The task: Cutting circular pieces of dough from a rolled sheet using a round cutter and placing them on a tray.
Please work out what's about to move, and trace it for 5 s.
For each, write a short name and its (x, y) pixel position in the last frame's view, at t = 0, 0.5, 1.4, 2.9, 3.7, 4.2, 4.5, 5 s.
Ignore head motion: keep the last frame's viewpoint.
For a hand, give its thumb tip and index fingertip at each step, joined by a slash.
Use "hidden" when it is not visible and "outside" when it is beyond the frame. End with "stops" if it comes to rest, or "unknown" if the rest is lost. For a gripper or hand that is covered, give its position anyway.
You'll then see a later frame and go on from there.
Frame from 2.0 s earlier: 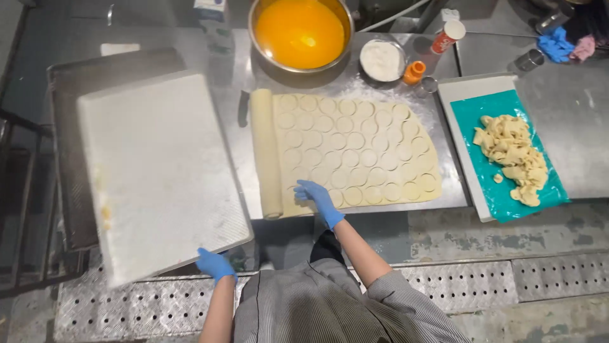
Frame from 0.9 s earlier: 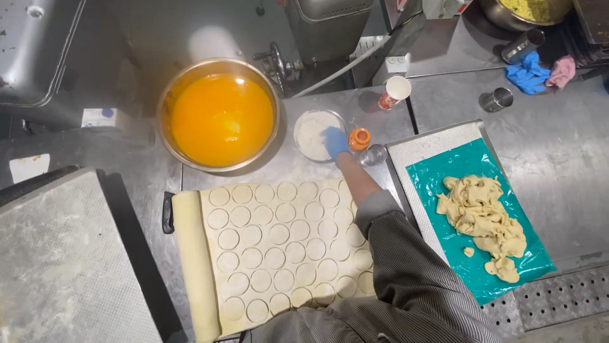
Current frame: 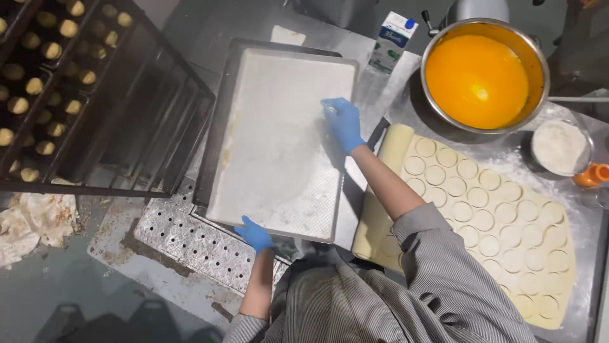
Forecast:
silver baking tray: (284, 145) (281, 143) (270, 139) (300, 171) stops
round dough piece: (531, 229) (531, 229) (531, 229) (485, 268) (357, 110) (390, 121) stops
round dough piece: hidden hidden hidden (552, 274) (548, 255) (369, 121) (376, 123) (390, 125)
left hand: (243, 218)/(236, 225) (232, 219)/(228, 223) (214, 214)/(206, 220) (512, 261)/(512, 264) (361, 106)/(354, 99) (372, 118)/(369, 109) (374, 100)/(358, 88) (484, 232)/(484, 220)
right hand: (325, 117)/(320, 110) (278, 122)/(286, 94) (429, 196)/(440, 187) (575, 268)/(583, 268) (542, 255)/(550, 257) (421, 155)/(419, 140) (481, 216)/(479, 207) (566, 319)/(572, 316)

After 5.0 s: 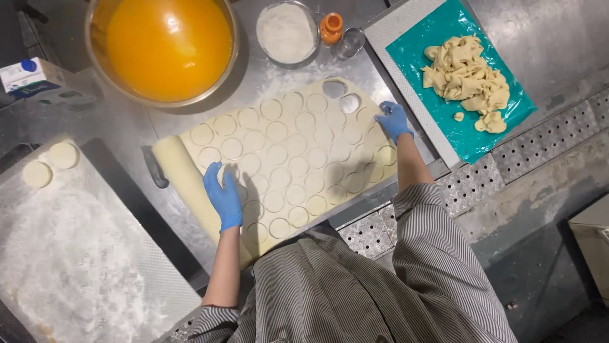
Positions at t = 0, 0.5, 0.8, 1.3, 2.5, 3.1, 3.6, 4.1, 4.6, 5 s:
round dough piece: (366, 116) (376, 115) (348, 151) (126, 203) (54, 231) stops
round dough piece: hidden hidden hidden (408, 133) (28, 257) stops
round dough piece: hidden hidden hidden hidden hidden (402, 158) (404, 161) (372, 191) (176, 231) (142, 220)
round dough piece: hidden hidden hidden hidden hidden hidden hidden hidden (396, 166) (154, 259)
left hand: (229, 173)/(220, 164) (333, 149)/(320, 137) (351, 146)/(345, 144) (127, 205)/(115, 206) (153, 192)/(141, 185) (383, 170)/(383, 163) (383, 175)/(381, 168) (374, 185)/(370, 180) (174, 231)/(162, 225) (129, 235)/(130, 222)
right hand: (378, 115)/(382, 106) (376, 118)/(382, 112) (396, 118)/(395, 114) (402, 136)/(414, 124) (393, 148)/(396, 141) (424, 141)/(425, 140) (401, 161)/(408, 158) (410, 162)/(410, 151) (383, 161)/(393, 153) (184, 232)/(176, 216)

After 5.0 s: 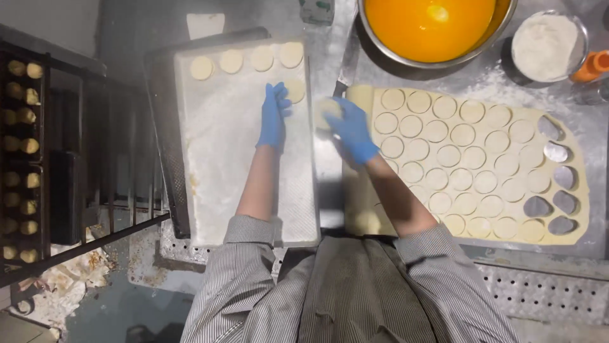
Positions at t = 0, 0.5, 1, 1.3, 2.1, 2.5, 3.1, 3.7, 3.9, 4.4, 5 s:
round dough piece: (294, 91) (298, 104) (303, 122) stops
round dough piece: (326, 113) (296, 120) (267, 126) stops
round dough piece: hidden hidden hidden (507, 253) (520, 273) (261, 136) (234, 125) stops
round dough piece: hidden hidden hidden hidden (529, 218) (200, 127) (192, 131) stops
round dough piece: hidden hidden hidden hidden hidden hidden hidden (485, 267) (485, 267) (528, 283) (310, 158)
round dough piece: hidden hidden hidden hidden hidden hidden hidden hidden hidden (515, 252) (384, 200)
left hand: (273, 95)/(278, 87) (307, 79)/(298, 68) (519, 206)/(529, 202) (524, 198)/(533, 199) (492, 208)/(489, 195) (201, 128)/(195, 116) (357, 132)/(358, 105) (516, 217)/(524, 216) (524, 217)/(525, 215) (507, 252)/(510, 241) (301, 146)/(288, 126)
right hand: (328, 120)/(328, 104) (369, 128)/(384, 108) (507, 237)/(512, 237) (530, 263)/(536, 261) (517, 277)/(519, 265) (265, 138)/(260, 120) (444, 188)/(464, 186) (510, 277)/(527, 285) (532, 288)/(540, 292) (519, 276)/(530, 270) (334, 154)/(334, 131)

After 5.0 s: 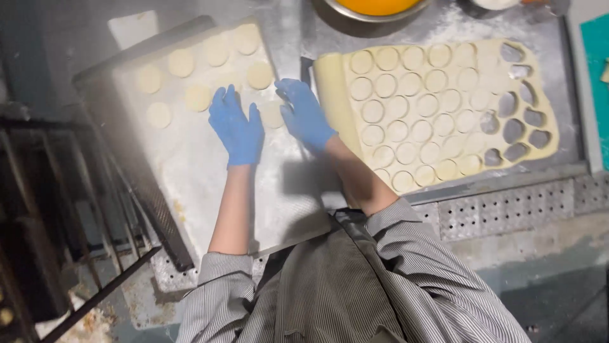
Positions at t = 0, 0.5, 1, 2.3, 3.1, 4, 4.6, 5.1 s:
round dough piece: (346, 141) (237, 125) stops
round dough piece: hidden hidden (531, 101) (196, 143) (215, 137) stops
round dough piece: hidden hidden (476, 74) (183, 153) hidden (197, 172) stops
round dough piece: hidden hidden hidden hidden (490, 103) (433, 103) (377, 144) (324, 182)
round dough piece: hidden hidden hidden hidden hidden (298, 132) (280, 172) (280, 172)
left hand: (261, 109)/(245, 93) (451, 77)/(455, 70) (464, 82)/(463, 69) (185, 143)/(183, 134) (428, 79)/(423, 69) (300, 134)/(292, 126) (313, 127)/(307, 110) (465, 117)/(462, 111)
right hand: (293, 110)/(288, 89) (496, 98)/(500, 86) (524, 102)/(524, 94) (202, 147)/(196, 128) (509, 105)/(510, 95) (423, 106)/(436, 95) (371, 132)/(374, 119) (496, 151)/(498, 135)

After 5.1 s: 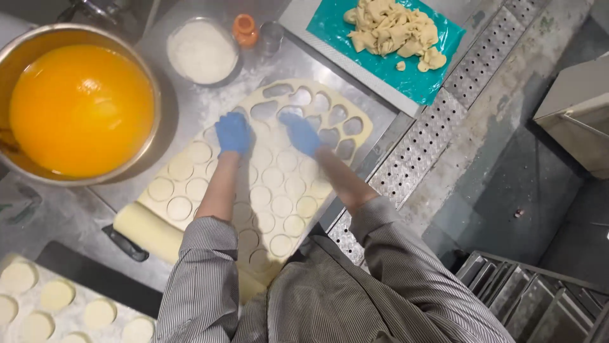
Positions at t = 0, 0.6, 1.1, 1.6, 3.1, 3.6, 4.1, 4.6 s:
round dough piece: hidden hidden (217, 166) outside outside stops
round dough piece: hidden hidden (156, 218) outside outside stops
round dough piece: hidden hidden hidden hidden hidden (189, 269) outside outside
round dough piece: hidden hidden hidden hidden hidden (177, 288) outside outside
left hand: (247, 124)/(242, 121) (269, 125)/(261, 130) (179, 207)/(166, 203) outside (305, 150)/(303, 144) (172, 289)/(163, 284) (208, 207)/(200, 196) (281, 153)/(281, 142)
right hand: (290, 127)/(280, 116) (290, 138)/(295, 130) (230, 162)/(228, 150) outside (322, 157)/(325, 148) (196, 263)/(184, 254) (272, 154)/(270, 145) (306, 151)/(303, 146)

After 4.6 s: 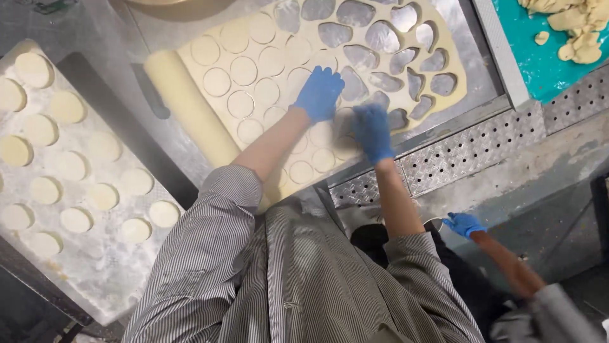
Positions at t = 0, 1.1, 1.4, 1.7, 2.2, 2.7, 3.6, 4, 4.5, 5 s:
round dough piece: (346, 124) (33, 253) stops
round dough piece: hidden hidden hidden hidden hidden (271, 56) (115, 265) stops
round dough piece: hidden hidden hidden hidden hidden (240, 92) (169, 220) (148, 258) (148, 258) hidden
round dough piece: hidden hidden hidden hidden hidden hidden hidden hidden (286, 90) (225, 125)
round dough piece: hidden hidden hidden hidden hidden hidden hidden hidden (236, 82) (135, 240)
left hand: (330, 103)/(336, 91) (82, 211)/(58, 208) (175, 110)/(158, 93) (245, 44)/(238, 23) (245, 31)/(239, 27) (243, 98)/(232, 89) (115, 259)/(101, 259) (206, 114)/(207, 105) (233, 91)/(233, 80) (135, 243)/(128, 239)
right hand: (356, 114)/(356, 107) (125, 198)/(111, 189) (267, 67)/(267, 56) (296, 54)/(298, 33) (287, 52)/(284, 47) (290, 53)/(283, 52) (170, 195)/(162, 188) (259, 74)/(254, 74) (291, 83)/(283, 73) (224, 134)/(224, 121)

